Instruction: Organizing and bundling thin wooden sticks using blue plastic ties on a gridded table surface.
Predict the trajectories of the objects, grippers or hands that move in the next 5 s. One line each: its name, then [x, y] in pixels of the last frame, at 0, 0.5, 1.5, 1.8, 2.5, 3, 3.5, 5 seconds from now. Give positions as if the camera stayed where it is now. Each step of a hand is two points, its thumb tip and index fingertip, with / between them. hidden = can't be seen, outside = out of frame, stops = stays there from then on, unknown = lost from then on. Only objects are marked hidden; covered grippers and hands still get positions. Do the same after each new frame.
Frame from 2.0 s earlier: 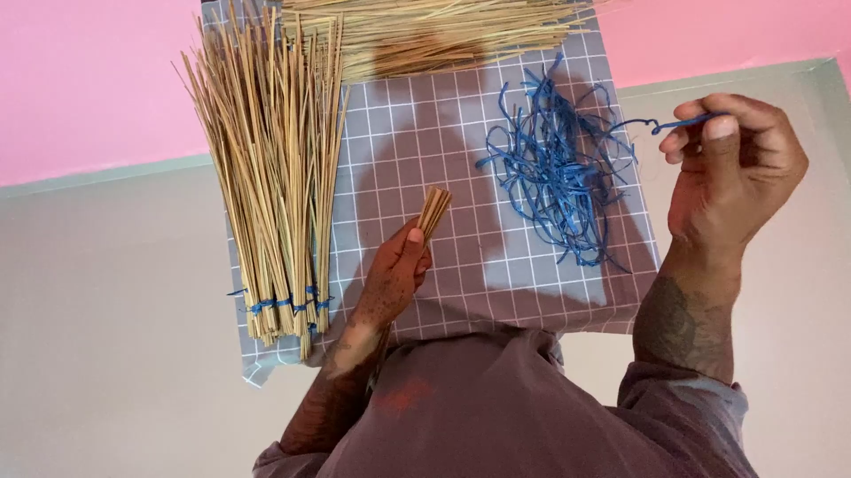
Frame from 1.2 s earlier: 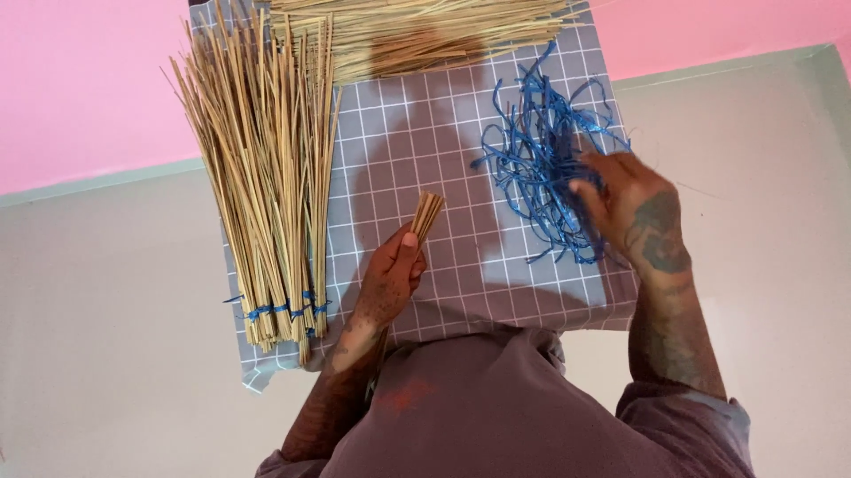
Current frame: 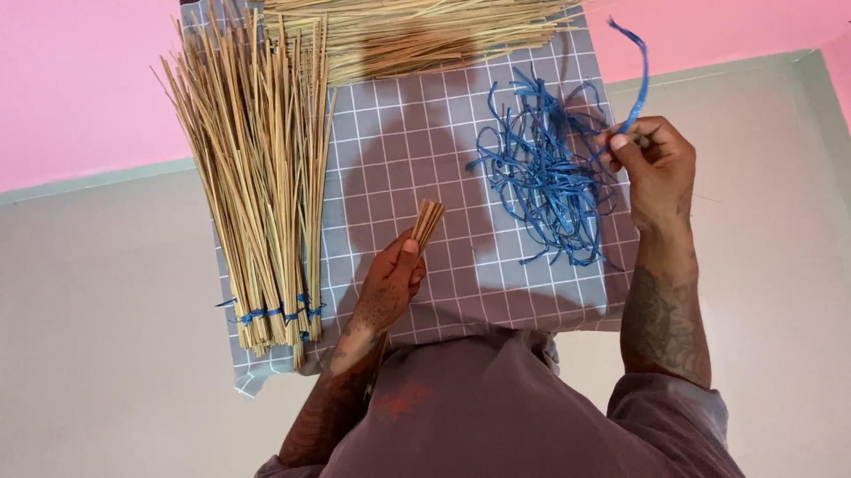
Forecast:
small bundle of thin wooden sticks: [395, 299] [388, 299] [351, 271] [343, 273] [340, 274] [337, 279] [343, 279] [340, 292]
blue plastic tie: [629, 122] [553, 166] [405, 251] [414, 253] [439, 246] [482, 225] [496, 221] [498, 229]
left hand: [409, 239]/[433, 231] [395, 223]/[430, 221] [372, 200]/[387, 205] [370, 202]/[379, 204] [373, 213]/[378, 207] [374, 225]/[381, 221] [374, 226]/[384, 222] [374, 234]/[383, 258]
right hand: [612, 138]/[616, 131] [550, 173]/[568, 162] [455, 306]/[447, 300] [470, 304]/[466, 297] [509, 282]/[506, 278] [592, 220]/[599, 212] [617, 192]/[617, 195] [621, 209]/[640, 208]

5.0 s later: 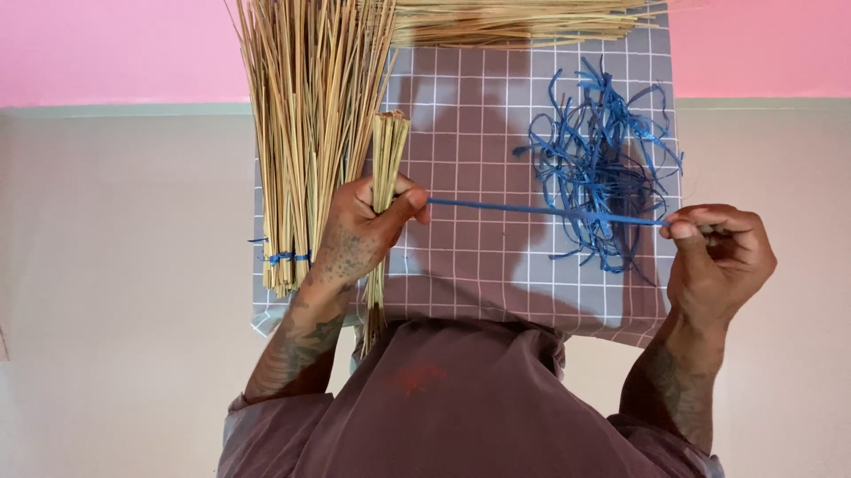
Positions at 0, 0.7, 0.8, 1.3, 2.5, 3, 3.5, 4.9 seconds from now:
small bundle of thin wooden sticks: [379, 242] [381, 248] [380, 247] [402, 243] [402, 249] [414, 239] [417, 235] [376, 214]
blue plastic tie: [545, 211] [549, 209] [549, 209] [520, 216] [467, 160] [459, 159] [455, 160] [478, 221]
left hand: [423, 190]/[426, 216] [431, 211]/[432, 202] [433, 209]/[436, 182] [459, 211]/[463, 172] [453, 205]/[474, 212] [464, 201]/[467, 208] [465, 202]/[456, 204] [402, 146]/[418, 151]
right hand: [675, 215]/[696, 218] [664, 206]/[681, 201] [673, 204]/[688, 201] [579, 225]/[593, 200] [495, 205]/[491, 204] [469, 226]/[473, 219] [470, 228]/[471, 221] [592, 289]/[582, 283]

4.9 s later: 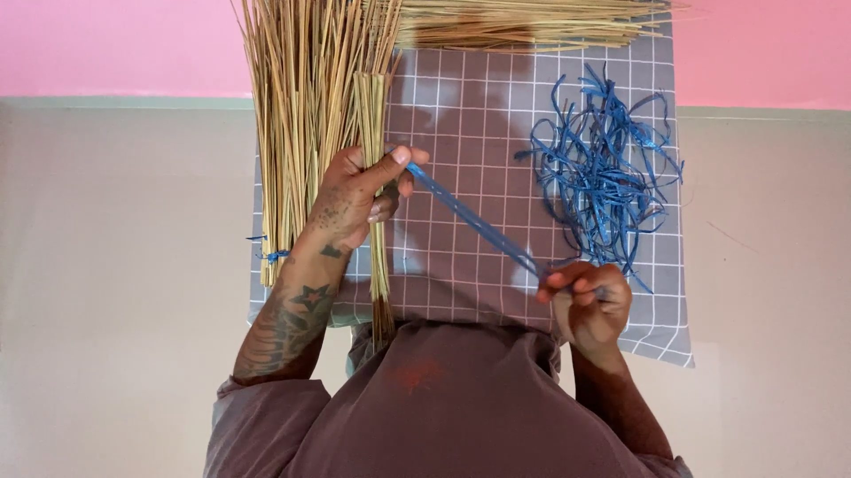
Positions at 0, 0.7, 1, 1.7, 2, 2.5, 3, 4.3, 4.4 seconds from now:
small bundle of thin wooden sticks: [376, 215] [381, 222] [380, 223] [375, 225] [377, 226] [384, 232] [386, 230] [386, 223] [385, 223]
blue plastic tie: [479, 224] [529, 214] [533, 215] [530, 208] [535, 212] [556, 200] [562, 202] [547, 185] [549, 185]
left hand: [405, 148]/[420, 153] [419, 164]/[417, 177] [419, 164]/[415, 180] [417, 179]/[423, 171] [418, 177]/[424, 172] [424, 183]/[433, 180] [424, 179]/[432, 180] [420, 169]/[427, 168] [420, 169]/[427, 168]
right hand: [591, 295]/[580, 289] [652, 248]/[646, 259] [666, 246]/[633, 266] [646, 229]/[636, 239] [667, 233]/[640, 255] [669, 222]/[692, 211] [679, 214]/[703, 194] [686, 191]/[677, 194] [685, 190]/[679, 200]

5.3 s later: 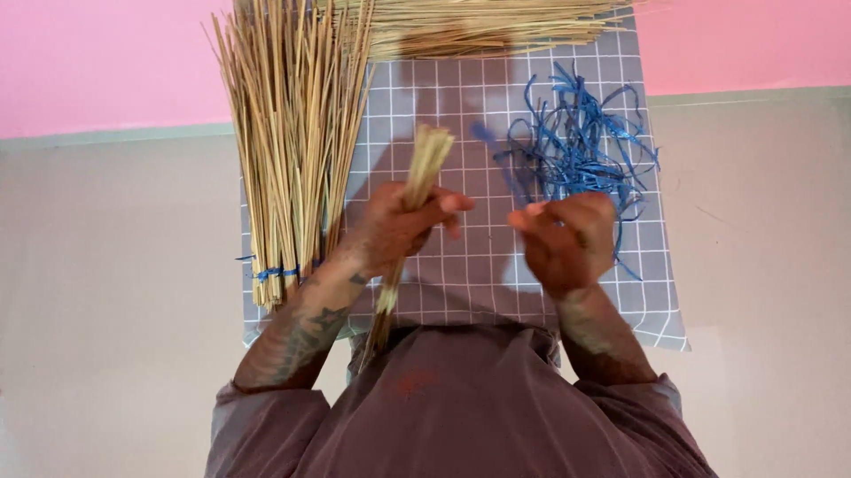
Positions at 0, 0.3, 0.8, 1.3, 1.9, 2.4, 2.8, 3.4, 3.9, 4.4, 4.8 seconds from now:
small bundle of thin wooden sticks: [402, 246] [420, 247] [417, 239] [413, 244] [417, 247] [411, 249] stops
blue plastic tie: [503, 162] [450, 142] [453, 126] [489, 137] [471, 155] [449, 163] [440, 198] [459, 171] [466, 219] stops
left hand: [452, 197]/[459, 206] [478, 210]/[475, 221] [474, 196]/[472, 206] [473, 214]/[468, 216] [463, 220]/[459, 222] [463, 222]/[463, 215] [462, 230]/[464, 221] [465, 221]/[463, 211] [461, 215]/[458, 209] [462, 213]/[460, 201] [468, 219]/[464, 204]
right hand: [512, 209]/[518, 220] [482, 221]/[483, 224] [477, 210]/[475, 209] [468, 224]/[470, 230] [477, 228]/[467, 235] [474, 222]/[473, 222] [475, 226]/[482, 218] [473, 223]/[474, 213] [476, 221]/[472, 218] [474, 218]/[468, 220] [477, 218]/[476, 213]

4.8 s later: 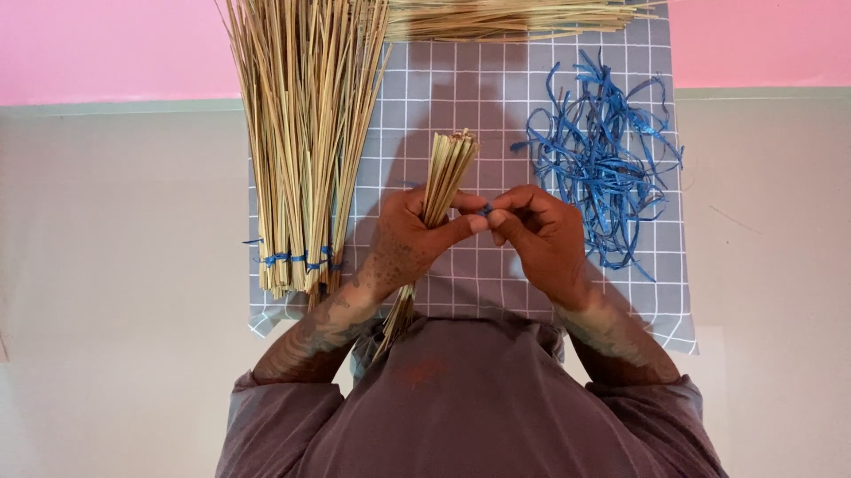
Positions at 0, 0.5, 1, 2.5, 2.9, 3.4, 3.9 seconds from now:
small bundle of thin wooden sticks: [424, 246] [423, 246] [424, 246] [424, 245] [432, 249] [390, 234] [372, 230]
blue plastic tie: [484, 208] [472, 190] [475, 193] [477, 249] [495, 244] [504, 208] [513, 207]
left hand: [486, 215]/[482, 199] [476, 210]/[476, 203] [478, 211]/[476, 207] [484, 225]/[479, 217] [478, 226]/[479, 229] [424, 193]/[431, 193] [393, 182]/[392, 197]
right hand: [493, 213]/[493, 208] [485, 218]/[488, 213] [488, 215]/[487, 210] [492, 217]/[482, 216] [502, 222]/[494, 217] [530, 219]/[528, 210] [630, 236]/[618, 247]

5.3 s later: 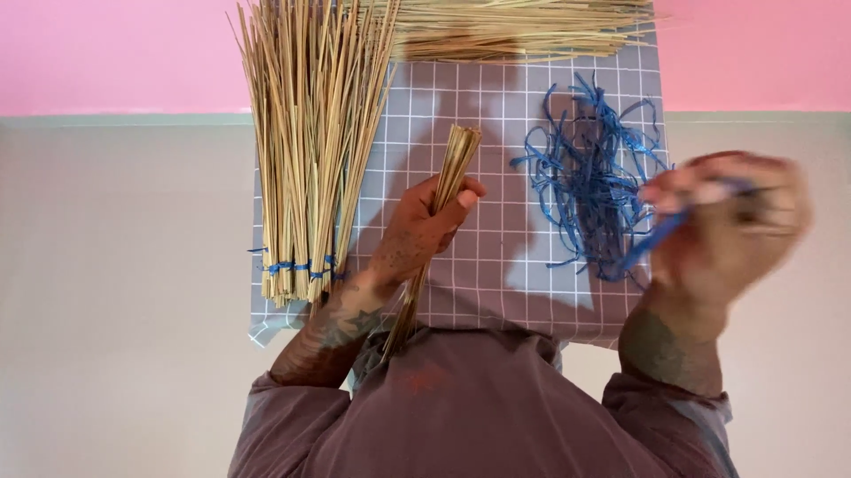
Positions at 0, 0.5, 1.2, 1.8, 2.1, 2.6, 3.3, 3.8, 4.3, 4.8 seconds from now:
small bundle of thin wooden sticks: [429, 244] [439, 249] [457, 249] [473, 251] [484, 235] [516, 184] [486, 240] [420, 269] [425, 260] [422, 258]
blue plastic tie: [672, 223] [506, 229] [527, 232] [527, 228] [534, 226] [568, 184] [564, 205] [501, 236] [490, 244] [492, 252]
left hand: [471, 194]/[483, 200] [455, 173]/[491, 191] [487, 188]/[510, 221] [503, 188]/[526, 205] [548, 198]/[538, 208] [591, 144]/[581, 116] [568, 109]/[592, 98] [483, 160]/[513, 142] [483, 177]/[508, 165] [485, 178]/[500, 201]
right hand: [696, 166]/[715, 170] [491, 188]/[510, 175] [496, 177]/[504, 184] [512, 174]/[512, 181] [542, 151]/[546, 160] [587, 95]/[585, 105] [577, 108]/[580, 120] [488, 168]/[488, 182] [490, 183]/[482, 191] [480, 210]/[476, 206]

